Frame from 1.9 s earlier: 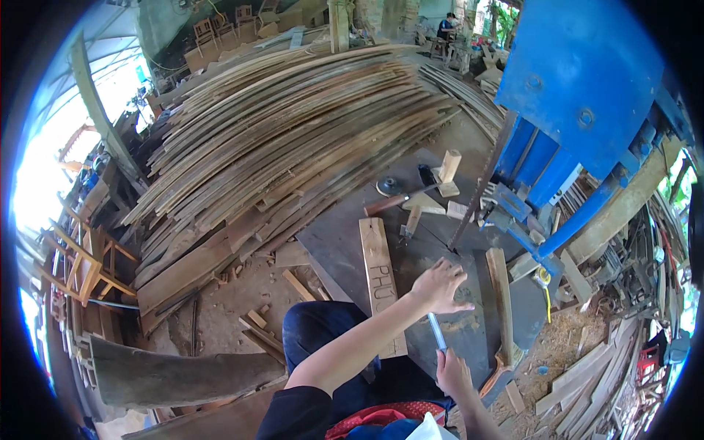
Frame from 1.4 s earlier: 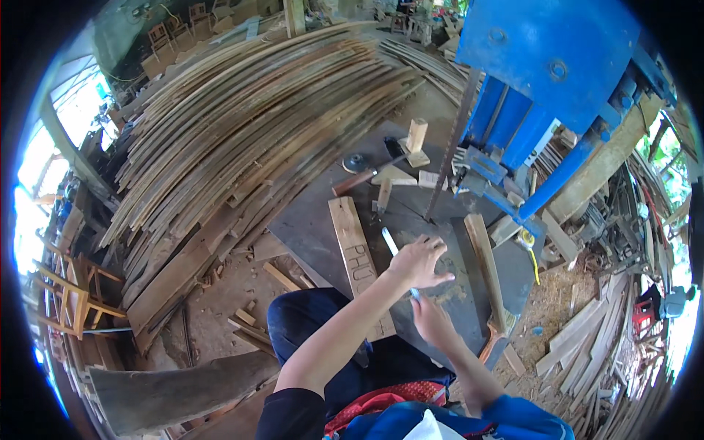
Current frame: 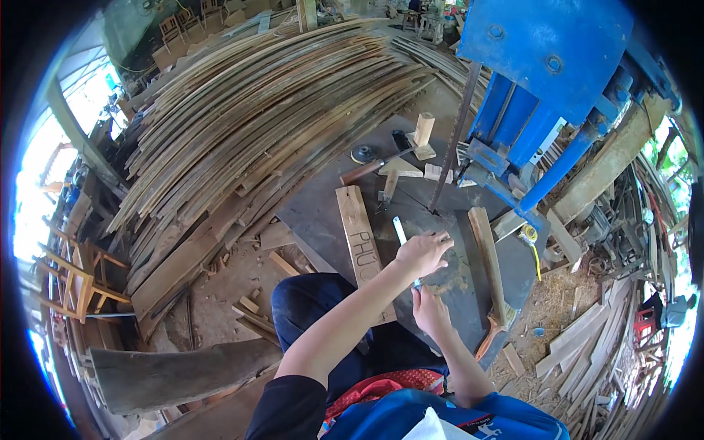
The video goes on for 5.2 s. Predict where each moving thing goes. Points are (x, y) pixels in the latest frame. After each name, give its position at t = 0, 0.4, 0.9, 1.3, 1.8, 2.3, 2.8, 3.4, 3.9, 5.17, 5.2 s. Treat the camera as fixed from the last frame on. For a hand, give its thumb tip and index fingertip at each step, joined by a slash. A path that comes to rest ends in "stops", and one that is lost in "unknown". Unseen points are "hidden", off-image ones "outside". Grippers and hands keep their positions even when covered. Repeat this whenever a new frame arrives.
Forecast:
left hand: (444, 264)/(450, 242) (447, 265)/(449, 244) (445, 260)/(449, 242) (443, 258)/(448, 240) (441, 258)/(447, 241) (443, 252)/(454, 226) (442, 251)/(445, 238) (434, 255)/(441, 241) (438, 253)/(446, 235) (436, 247)/(441, 232) (436, 247)/(441, 231)
right hand: (415, 292)/(420, 296) (417, 290)/(422, 294) (410, 291)/(417, 296) (410, 291)/(416, 296) (410, 291)/(416, 297) (412, 293)/(418, 293) (424, 296)/(429, 300) (423, 304)/(429, 307) stops

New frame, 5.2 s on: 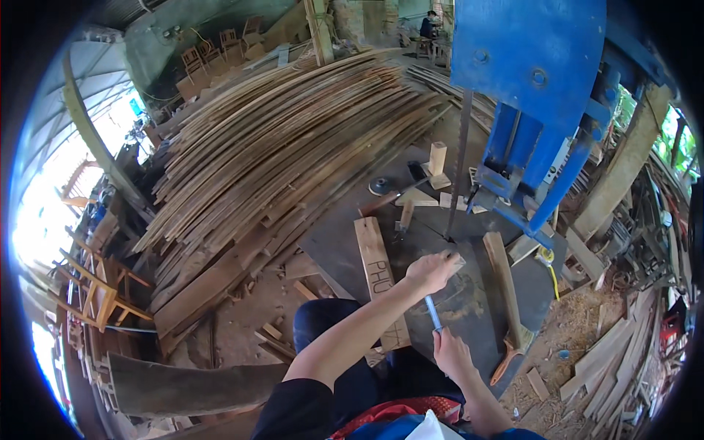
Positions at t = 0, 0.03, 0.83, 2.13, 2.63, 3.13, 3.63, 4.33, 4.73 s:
small hand saw with narrow blade: (433, 313) (434, 313) (427, 294) (423, 290) (423, 291) (433, 248) (440, 301) (442, 303) (437, 298)
small angular wood block: (449, 265) (451, 265) (448, 259) (448, 276) (444, 275) (456, 277) (452, 288) (456, 286) (448, 282)
left hand: (450, 270)/(456, 255) (451, 270)/(456, 255) (450, 267)/(455, 253) (459, 267)/(460, 251) (455, 260)/(457, 248) (488, 288)/(502, 270) (382, 258)/(411, 260) (406, 268)/(437, 279) (475, 373)/(484, 340)
right hand: (434, 324)/(440, 326) (436, 325)/(442, 327) (427, 307)/(434, 310) (422, 303)/(421, 312) (425, 305)/(424, 313) (435, 311)/(438, 319) (441, 317)/(445, 323) (441, 317)/(445, 321) (437, 313)/(442, 322)

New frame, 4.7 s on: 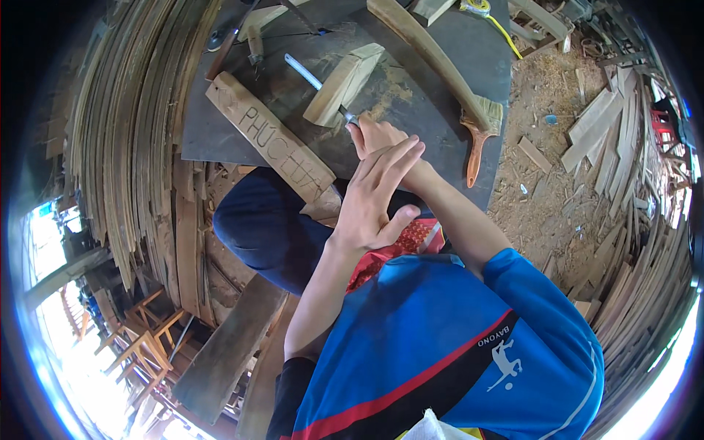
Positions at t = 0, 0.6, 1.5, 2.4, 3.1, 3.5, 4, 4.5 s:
small hand saw with narrow blade: (342, 110) (340, 109) (352, 113) (383, 113) (376, 140) (352, 117) (310, 109) (299, 109)
small angular wood block: (344, 85) (342, 85) (357, 88) (380, 101) (373, 167) (353, 103) (317, 84) (304, 80)
left hand: (421, 208)/(417, 149) (237, 132)/(269, 108) (246, 142)/(267, 129) (290, 151)/(300, 143) (303, 212)/(292, 187) (267, 169)/(256, 152) (303, 103)/(291, 81) (293, 68)/(273, 70)
right hand: (350, 128)/(367, 134) (350, 128)/(364, 134) (361, 129)/(370, 134) (396, 121)/(405, 152) (415, 177)/(434, 214) (360, 132)/(379, 150) (321, 123)/(336, 126) (307, 124)/(321, 126)

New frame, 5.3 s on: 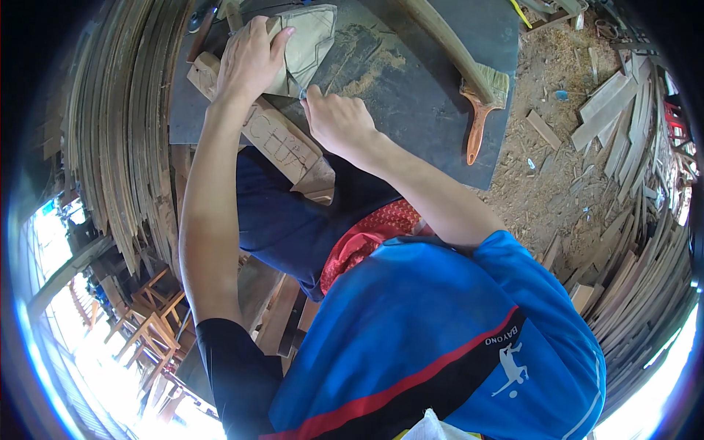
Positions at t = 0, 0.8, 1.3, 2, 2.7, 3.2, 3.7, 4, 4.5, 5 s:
small hand saw with narrow blade: (299, 90) (293, 94) (304, 105) (299, 94) (298, 94) (292, 89) (299, 91) (297, 89) (308, 94) (299, 78)
small angular wood block: (300, 49) (304, 57) (298, 62) (295, 64) (288, 72) (285, 75) (290, 73) (283, 83) (306, 31) (279, 61)
left hand: (290, 29)/(267, 24) (315, 41)/(325, 17) (308, 33)/(324, 13) (306, 30)/(322, 13) (306, 33)/(324, 16) (300, 31)/(319, 15) (307, 28)/(322, 13) (310, 28)/(326, 18) (325, 26)/(313, 9) (400, 33)/(382, 23)
right hand: (304, 102)/(319, 103) (314, 115)/(320, 111) (321, 128)/(334, 129) (315, 113)/(329, 115) (316, 120)/(331, 124) (303, 112)/(319, 114) (310, 110)/(328, 115) (308, 110)/(325, 115) (315, 106)/(331, 109) (316, 106)/(324, 99)

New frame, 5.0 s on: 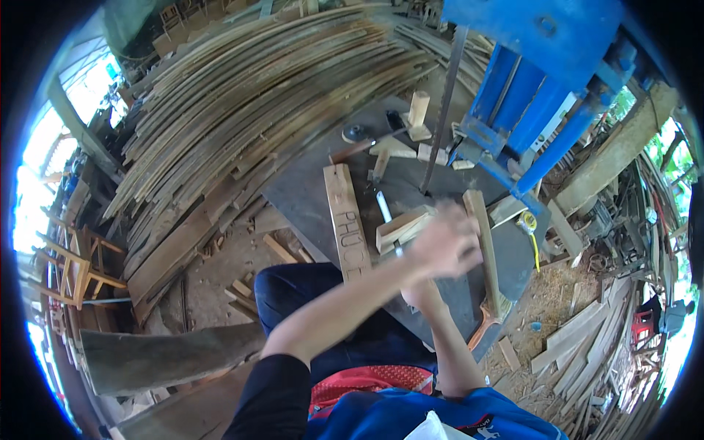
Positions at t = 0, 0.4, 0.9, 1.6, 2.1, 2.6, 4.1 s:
left hand: (479, 257)/(472, 246) (490, 385)/(477, 381) (491, 377)/(478, 371) (485, 380)/(469, 375) (427, 210)/(424, 186) (417, 220)/(426, 205) (412, 217)/(428, 207)
right hand: (396, 270)/(399, 268) (397, 260)/(403, 269) (399, 262)/(404, 272) (392, 264)/(397, 273) (391, 264)/(396, 273) (393, 270)/(399, 275) (392, 275)/(399, 283)

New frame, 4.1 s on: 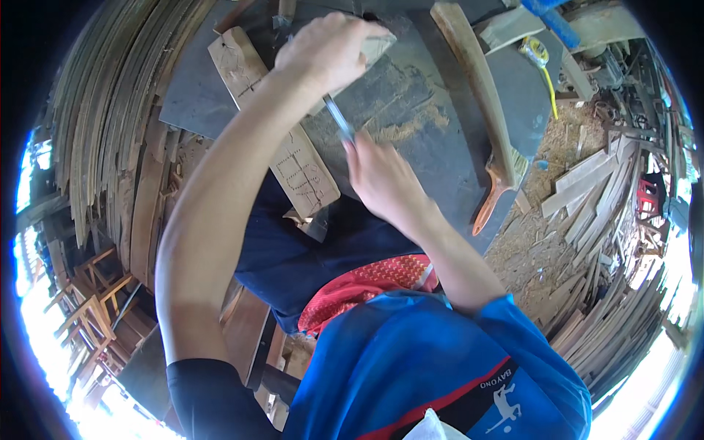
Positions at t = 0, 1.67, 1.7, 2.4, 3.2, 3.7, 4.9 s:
small hand saw with narrow blade: (338, 118) (325, 91) (324, 91) (316, 83) (314, 81) (320, 85) (340, 102)
small angular wood block: (361, 58) (334, 52) (335, 52) (320, 60) (320, 62) (322, 65) (380, 48)
left hand: (360, 54)/(383, 34) (356, 27)/(352, 8) (356, 28)/(350, 10) (348, 18)/(351, 10) (359, 17)/(367, 12) (361, 19)/(371, 13) (398, 39)/(397, 34)
right hand: (349, 147)/(364, 153) (336, 112)/(349, 128) (337, 112)/(349, 128) (322, 104)/(338, 116) (312, 96)/(330, 115) (322, 102)/(337, 122) (340, 121)/(354, 135)

